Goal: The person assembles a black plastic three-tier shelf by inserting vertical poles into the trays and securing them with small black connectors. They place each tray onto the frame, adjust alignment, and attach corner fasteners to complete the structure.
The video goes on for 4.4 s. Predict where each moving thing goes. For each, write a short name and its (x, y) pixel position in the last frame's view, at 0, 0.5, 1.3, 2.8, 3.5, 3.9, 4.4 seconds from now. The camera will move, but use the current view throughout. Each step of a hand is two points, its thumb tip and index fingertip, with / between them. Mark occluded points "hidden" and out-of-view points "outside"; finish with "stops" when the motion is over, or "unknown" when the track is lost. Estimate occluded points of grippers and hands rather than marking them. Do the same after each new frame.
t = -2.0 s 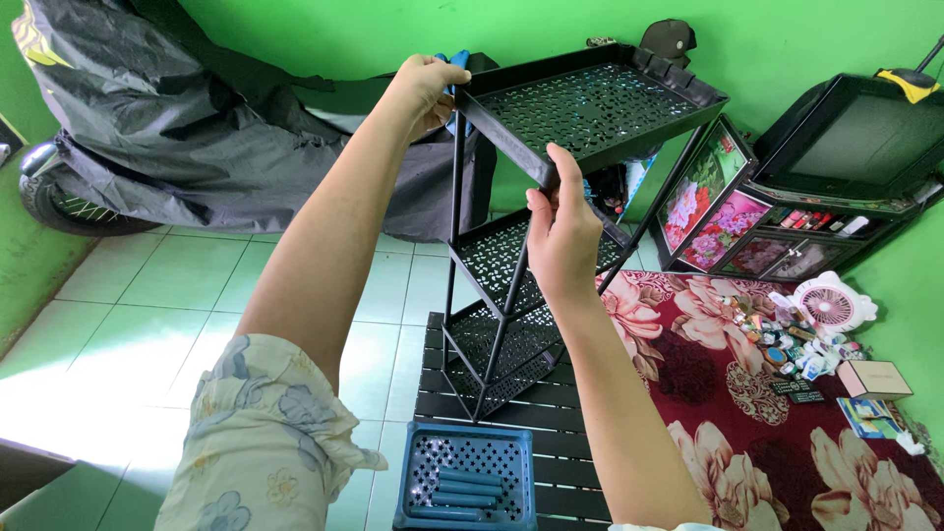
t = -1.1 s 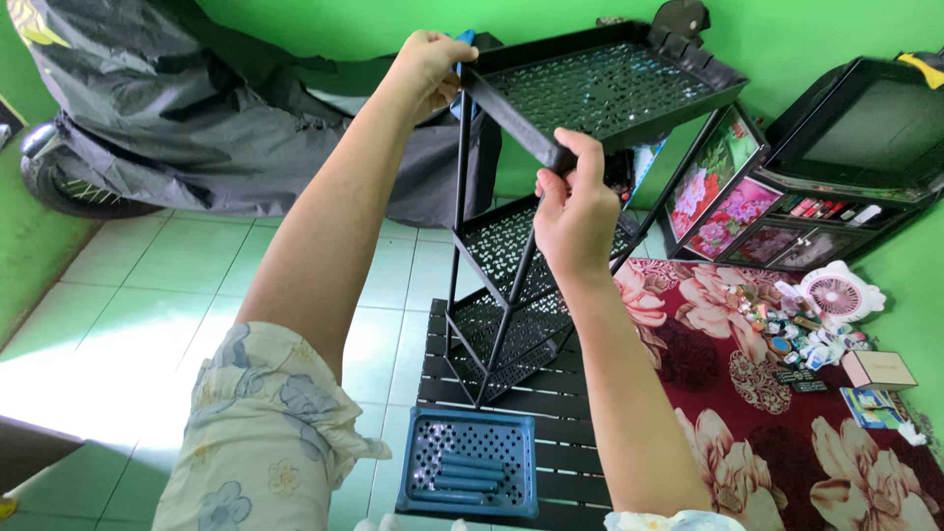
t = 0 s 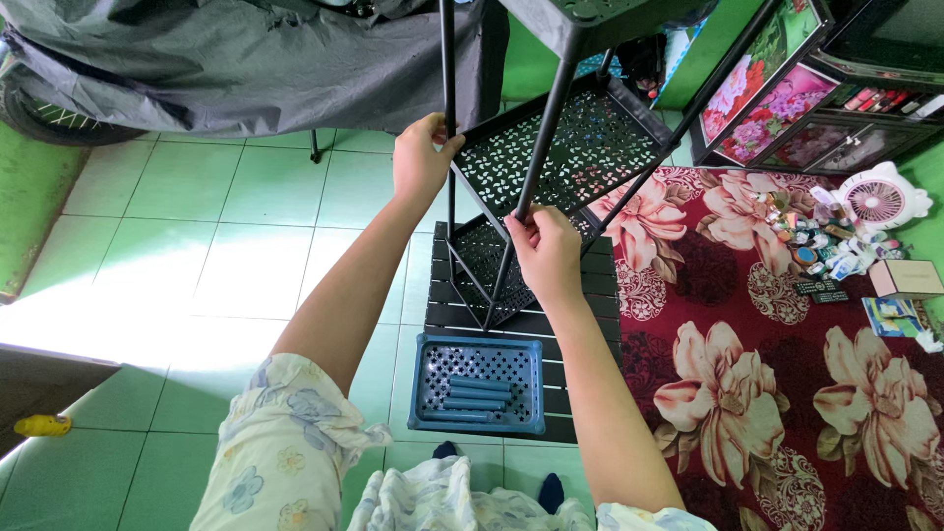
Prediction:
black plastic tiered shelf: (558, 150) (560, 154) (559, 156) (565, 151) (563, 144) (575, 139) (578, 139)
left hand: (461, 141)/(450, 122) (454, 143)/(444, 137) (451, 144)/(453, 135) (459, 143)/(447, 120) (506, 255)/(485, 226) (504, 250)/(492, 224) (504, 251)/(494, 225)
right hand: (508, 218)/(518, 217) (511, 221)/(517, 223) (510, 220)/(514, 222) (508, 220)/(515, 216) (486, 221)/(505, 219) (498, 216)/(509, 218) (498, 218)/(505, 217)

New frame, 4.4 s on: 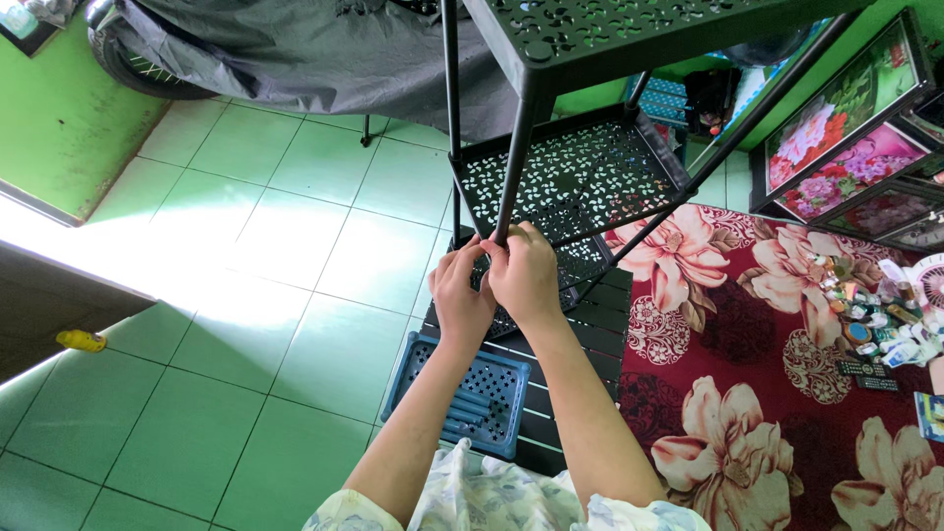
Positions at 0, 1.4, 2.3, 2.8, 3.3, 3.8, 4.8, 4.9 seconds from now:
left hand: (491, 273)/(484, 245) (507, 268)/(494, 247) (506, 268)/(498, 247) (506, 266)/(499, 248) (511, 264)/(499, 250) stops
right hand: (487, 239)/(494, 240) (497, 201)/(509, 204) (500, 228)/(510, 230) (500, 229)/(509, 232) (499, 230)/(510, 232) (508, 181)/(520, 187) (586, 231)/(598, 219) (612, 239)/(623, 230)

